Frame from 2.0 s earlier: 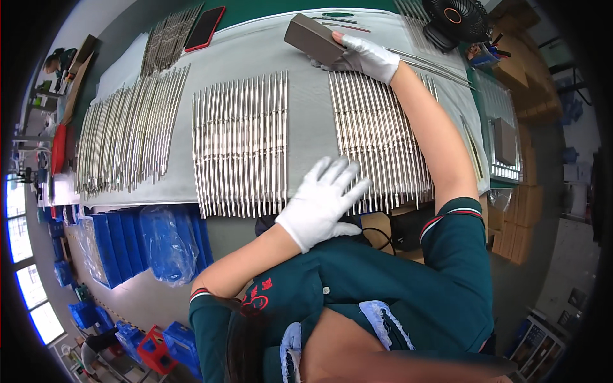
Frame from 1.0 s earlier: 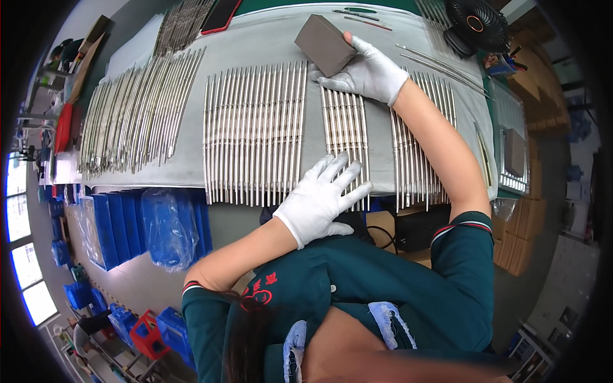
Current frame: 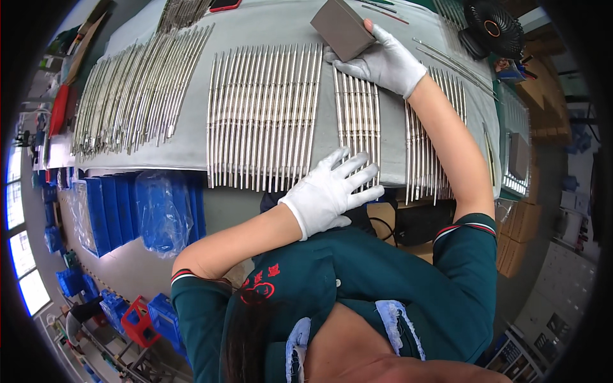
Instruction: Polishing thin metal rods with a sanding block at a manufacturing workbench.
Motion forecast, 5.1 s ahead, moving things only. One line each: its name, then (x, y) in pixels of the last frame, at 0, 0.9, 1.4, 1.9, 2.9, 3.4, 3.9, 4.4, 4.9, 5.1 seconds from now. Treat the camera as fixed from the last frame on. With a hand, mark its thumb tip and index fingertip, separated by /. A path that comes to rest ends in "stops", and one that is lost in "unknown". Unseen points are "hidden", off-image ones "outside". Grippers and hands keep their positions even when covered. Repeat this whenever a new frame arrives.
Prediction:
gray sanding block: (342, 29) (404, 18) (377, 27) (387, 18) (383, 12) (371, 24) (373, 29) (394, 33) (374, 29) (396, 34)
bunch of thin metal rods: (358, 120) (342, 114) (342, 110) (340, 116) stops
bunch of thin metal rods: (421, 139) (421, 139) (421, 139) (418, 127) (393, 114) (395, 116) (397, 120) (406, 126) (396, 124) (407, 126)
left hand: (349, 221)/(380, 189) (342, 220)/(360, 172) (349, 203)/(363, 161) (403, 222)/(434, 181) (380, 220)/(406, 175) (387, 209)/(409, 180) (373, 221)/(400, 183) (381, 226)/(408, 199) (366, 224)/(395, 194) (380, 225)/(409, 197)
right hand: (369, 21)/(335, 34) (431, 21)/(399, 15) (397, 24)/(375, 24) (407, 20)/(382, 19) (403, 14)/(380, 13) (393, 21)/(368, 21) (400, 27)/(366, 34) (420, 33)/(387, 37) (403, 27)/(371, 30) (422, 34)/(390, 38)

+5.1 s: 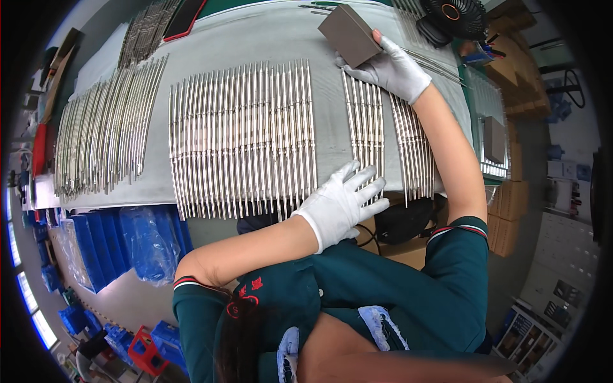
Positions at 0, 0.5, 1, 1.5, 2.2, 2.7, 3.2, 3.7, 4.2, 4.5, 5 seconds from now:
gray sanding block: (350, 35) (362, 24) (393, 29) (365, 37) (368, 42) (350, 41) (377, 43) (400, 51) (436, 63) (431, 60) (446, 64)
bunch of thin metal rods: (367, 130) (349, 127) (338, 123) stops
bunch of thin metal rods: (410, 144) (410, 144) (410, 144) (404, 130) (398, 134) (385, 133) (396, 134) (388, 130) stops
left hand: (356, 232)/(382, 201) (349, 231)/(363, 189) (358, 215)/(364, 159) (403, 210)/(422, 184) (382, 224)/(412, 194) (364, 229)/(393, 198) (380, 229)/(407, 202) (379, 202)/(389, 147) (380, 196)/(379, 134) (378, 198)/(377, 137) (387, 230)/(412, 181)
right hand: (375, 31)/(344, 40) (396, 26)/(360, 23) (416, 33)/(392, 29) (386, 31)/(365, 39) (395, 38)/(362, 44) (380, 36)/(346, 40) (406, 39)/(371, 48) (419, 67)/(405, 47) (434, 87)/(444, 61) (426, 81)/(443, 58) (437, 82)/(460, 65)

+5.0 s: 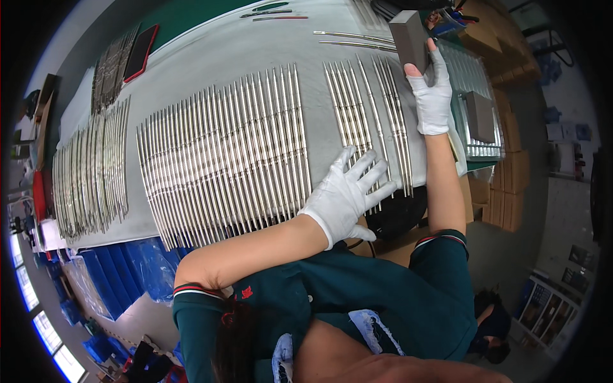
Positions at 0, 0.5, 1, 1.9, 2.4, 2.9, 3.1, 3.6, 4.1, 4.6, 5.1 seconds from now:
gray sanding block: (410, 42) (411, 44) (415, 43) (455, 51) (454, 51) (457, 52) (458, 53) (417, 49) (329, 30) (305, 31) (338, 32)
bunch of thin metal rods: (351, 126) (333, 131) (350, 129) (318, 137) stops
bunch of thin metal rods: (397, 124) (397, 124) (397, 124) (393, 118) (371, 120) (382, 116) (374, 117) (355, 120) (347, 125) (347, 129) (349, 135)
left hand: (370, 234)/(391, 179) (344, 241)/(361, 186) (365, 233)/(389, 180) (400, 215)/(417, 162) (362, 227)/(373, 167) (386, 222)/(400, 166) unknown
right hand: (403, 65)/(427, 40) (404, 66)/(429, 42) (409, 64)/(434, 42) (452, 62)/(461, 53) (458, 65)/(457, 53) unknown

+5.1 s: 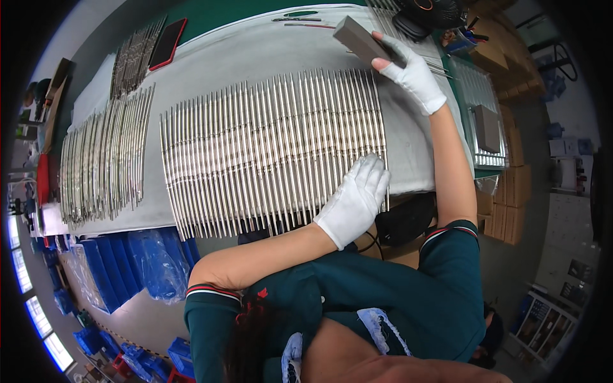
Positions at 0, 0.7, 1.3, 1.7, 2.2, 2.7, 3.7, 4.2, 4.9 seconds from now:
gray sanding block: (362, 43) (391, 81) (385, 102) (369, 106) (388, 100) (370, 104) (385, 102) (326, 46) (317, 32)
left hand: (373, 198)/(383, 168) (372, 204)/(378, 173) (379, 220)/(387, 187) (385, 221)/(390, 185) (383, 225)/(391, 188) (382, 225)/(388, 188) (382, 221)/(391, 187) (374, 218)/(385, 187) (379, 225)/(388, 182)
right hand: (374, 59)/(373, 34) (397, 108)/(395, 78) (400, 124)/(381, 105) (396, 127)/(376, 111) (403, 124)/(383, 103) (393, 128)/(372, 110) (399, 126)/(382, 105) (342, 57)/(338, 29) (338, 41)/(324, 43)

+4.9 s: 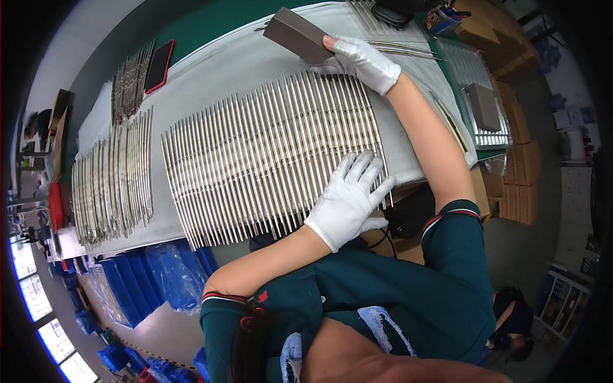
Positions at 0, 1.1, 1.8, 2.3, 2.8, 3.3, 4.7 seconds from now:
gray sanding block: (298, 36) (370, 101) (347, 106) (370, 96) (362, 98) (348, 98) (324, 49)
left hand: (385, 219)/(389, 175) (381, 220)/(382, 182) (383, 219)/(382, 184) (387, 220)/(382, 185) (387, 219)/(379, 185) (387, 219)/(380, 185) (377, 224)/(380, 169)
right hand: (318, 42)/(308, 45) (389, 120)/(367, 104) (380, 123)/(356, 106) (387, 120)/(366, 99) (383, 122)/(363, 102) (375, 118)/(353, 101) (351, 47)/(323, 59)

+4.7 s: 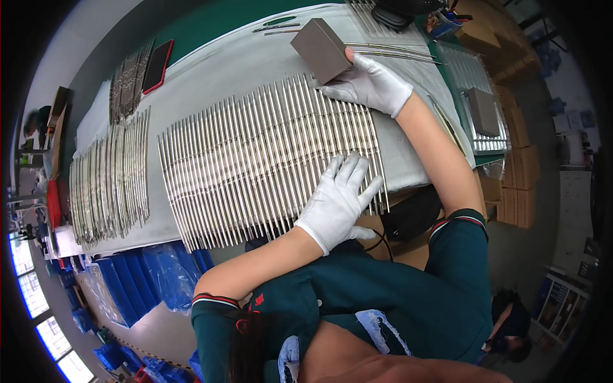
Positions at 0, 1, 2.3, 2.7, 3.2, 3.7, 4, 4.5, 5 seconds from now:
gray sanding block: (321, 51) (331, 50) (313, 53) (285, 58) (271, 46) (263, 61) (283, 57) (251, 64) (223, 73)
bunch of thin metal rods: (259, 159) (259, 159) (259, 159) (259, 159) (264, 161) (290, 150) (301, 149) (283, 150) (237, 163)
bunch of thin metal rods: (296, 150) (296, 150) (324, 145) (310, 147) (341, 157) stops
bunch of thin metal rods: (331, 140) (330, 141) (352, 140) (337, 142) (370, 156) stops
bunch of thin metal rods: (364, 135) (364, 135) (381, 157) (381, 157) (381, 157) hidden hidden hidden hidden
left hand: (372, 229)/(376, 173) (378, 242)/(397, 198) (358, 240)/(374, 193) (341, 242)/(354, 195) (313, 237)/(306, 184) (328, 237)/(332, 191) (340, 241)/(353, 201) (315, 236)/(324, 203) (292, 242)/(278, 196)
right hand: (348, 49)/(319, 61) (361, 49)/(332, 61) (338, 47)/(314, 65) (314, 52)/(290, 68) (299, 39)/(279, 55) (286, 51)/(269, 75) (305, 47)/(289, 69) (273, 55)/(260, 76) (241, 60)/(232, 84)

